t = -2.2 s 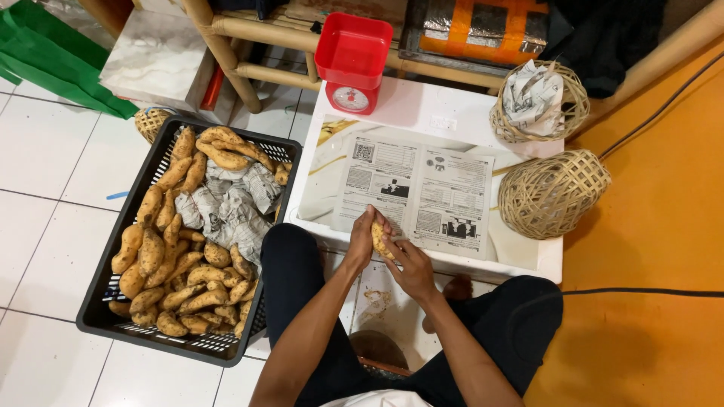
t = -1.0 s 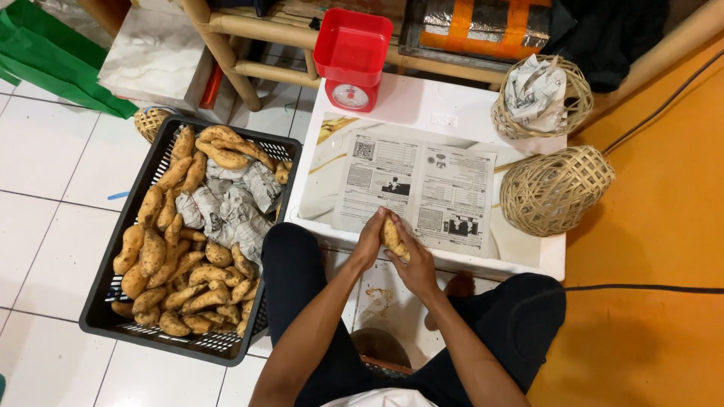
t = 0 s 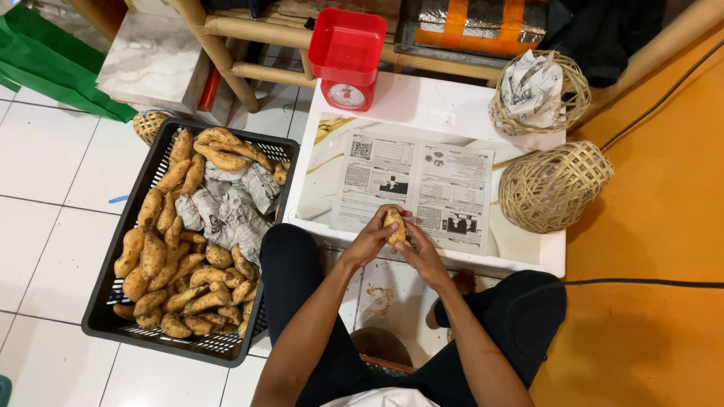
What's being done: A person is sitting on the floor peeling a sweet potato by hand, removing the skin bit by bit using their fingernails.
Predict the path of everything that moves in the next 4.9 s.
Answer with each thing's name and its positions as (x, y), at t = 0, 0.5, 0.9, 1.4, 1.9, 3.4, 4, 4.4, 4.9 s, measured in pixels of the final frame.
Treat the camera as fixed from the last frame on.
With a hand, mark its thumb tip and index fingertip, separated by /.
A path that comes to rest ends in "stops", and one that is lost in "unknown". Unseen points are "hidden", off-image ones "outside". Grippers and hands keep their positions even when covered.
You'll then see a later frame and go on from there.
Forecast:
left hand: (399, 223)/(401, 208) (398, 218)/(396, 206) (409, 238)/(404, 195) (402, 232)/(396, 200) (400, 233)/(395, 198) (391, 215)/(393, 208) (393, 217)/(396, 202) (394, 222)/(397, 197) (391, 214)/(394, 209)

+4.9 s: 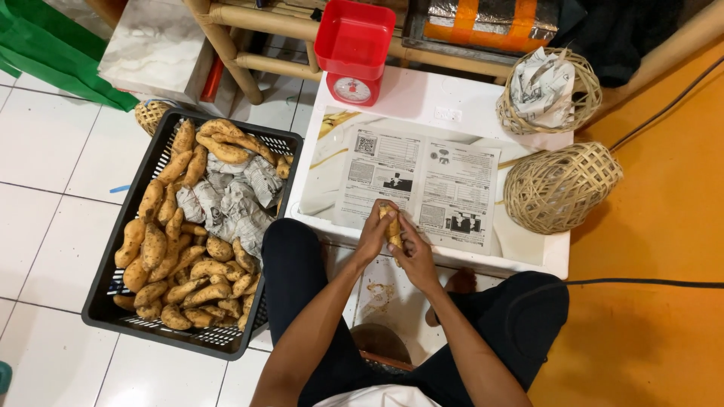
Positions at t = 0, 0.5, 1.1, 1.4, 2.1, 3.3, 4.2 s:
curved yellow-brown sweet potato: (393, 228) (397, 222) (399, 236) (397, 233) (392, 227) (413, 225) (415, 235)
left hand: (394, 212)/(398, 207) (406, 224)/(402, 203) (415, 237)/(405, 214) (406, 220)/(401, 210) (403, 220)/(393, 204) (413, 234)/(401, 219) (416, 252)/(411, 227)
right hand: (391, 245)/(402, 216) (397, 239)/(406, 212) (414, 227)/(410, 238) (410, 230)/(412, 222) (393, 242)/(391, 240) (418, 234)/(423, 223) (423, 230)/(426, 226)

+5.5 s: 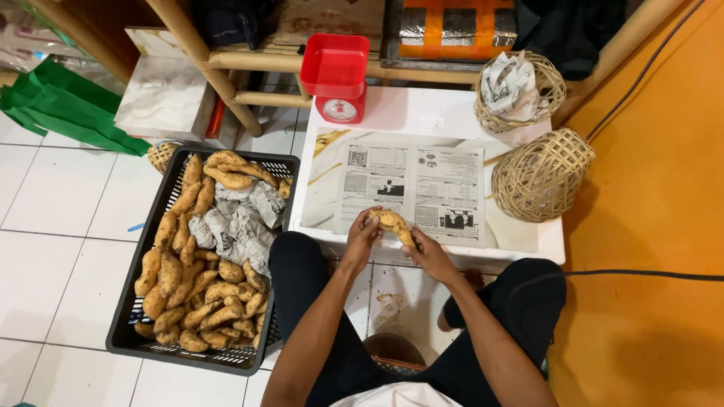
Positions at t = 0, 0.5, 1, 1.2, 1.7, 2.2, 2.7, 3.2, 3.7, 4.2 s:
curved yellow-brown sweet potato: (395, 224) (384, 237) (389, 232) (392, 230) (398, 232) (396, 233) (402, 235) (400, 235) (406, 235) (409, 234)
left hand: (378, 218)/(380, 207) (391, 227)/(381, 209) (388, 226)/(376, 201) (380, 219)/(386, 208) (397, 231)/(401, 218) (382, 214)/(384, 210) (399, 228)/(395, 216) (385, 221)/(389, 213) (406, 241)/(400, 218) (409, 237)/(402, 215)
right hand: (405, 246)/(405, 241) (396, 260)/(399, 249) (395, 253)/(399, 247) (397, 251)/(397, 249) (412, 234)/(412, 262) (408, 234)/(398, 246) (412, 228)/(399, 249) (415, 230)/(397, 248) (415, 228)/(401, 243) (422, 223)/(407, 243)

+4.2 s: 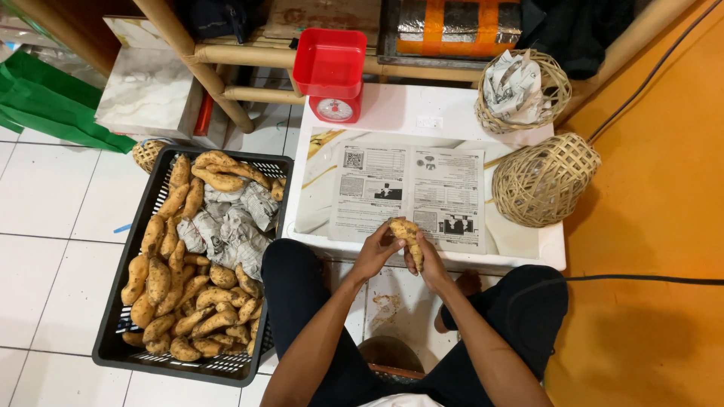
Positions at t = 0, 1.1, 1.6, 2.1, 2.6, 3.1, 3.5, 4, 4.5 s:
curved yellow-brown sweet potato: (408, 237) (389, 239) (391, 233) (391, 236) (394, 237) (394, 234) (385, 239) (394, 233) (386, 232)
left hand: (408, 241)/(401, 218) (376, 216)/(398, 219) (404, 241)/(396, 221) (388, 222)/(378, 219) (384, 219)/(393, 212) (398, 231)/(390, 216) (378, 216)/(370, 213) (408, 241)/(399, 213) (373, 216)/(391, 211)
right hand: (422, 226)/(406, 246) (388, 260)/(391, 236) (397, 255)/(405, 238) (400, 252)/(403, 239) (395, 254)/(403, 240) (395, 253)/(402, 242) (390, 258)/(394, 243) (396, 251)/(405, 251) (401, 248)/(392, 248)

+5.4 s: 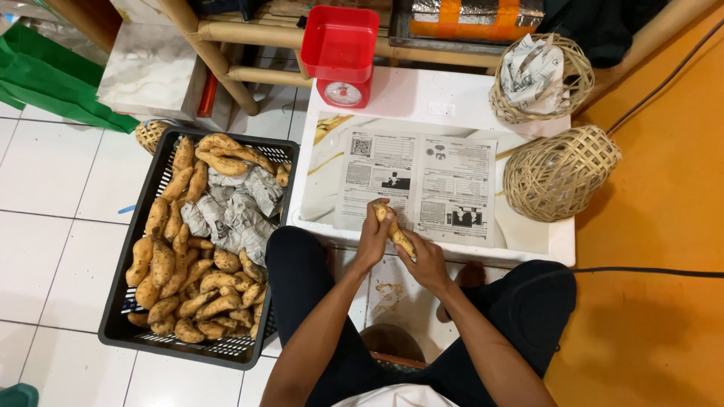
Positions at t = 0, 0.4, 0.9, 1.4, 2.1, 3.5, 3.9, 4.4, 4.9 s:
left hand: (390, 214)/(389, 202) (383, 210)/(391, 207) (398, 228)/(390, 209) (375, 205)/(391, 207) (390, 207)/(408, 216) (393, 228)/(414, 231) (392, 224)/(414, 231) (397, 218)/(412, 226) (392, 218)/(410, 228)

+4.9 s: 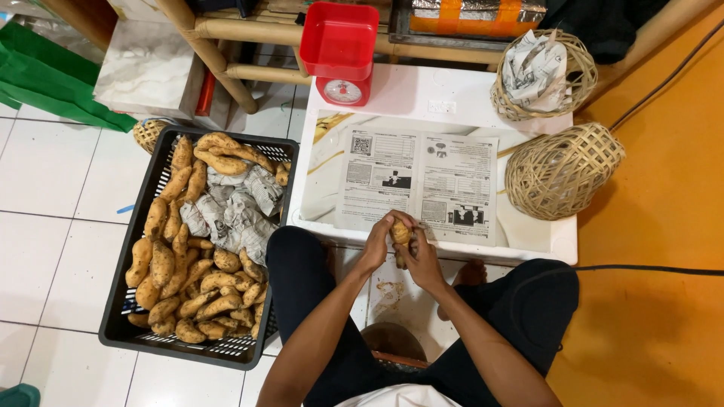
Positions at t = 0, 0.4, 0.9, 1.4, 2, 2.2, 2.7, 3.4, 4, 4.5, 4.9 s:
left hand: (392, 216)/(410, 226) (388, 213)/(414, 210) (391, 226)/(413, 215) (391, 227)/(413, 215) (394, 222)/(413, 212) (391, 222)/(413, 211) (391, 231)/(414, 212) (388, 226)/(412, 212) (391, 218)/(411, 209) (390, 219)/(411, 212) (393, 211)/(401, 225)
right hand: (397, 244)/(404, 229) (400, 240)/(405, 222) (403, 241)/(410, 217) (404, 241)/(409, 217) (405, 240)/(409, 217) (408, 240)/(409, 218) (407, 239)/(408, 216) (408, 240)/(408, 218) (407, 238)/(407, 218) (410, 237)/(403, 222) (398, 246)/(405, 222)

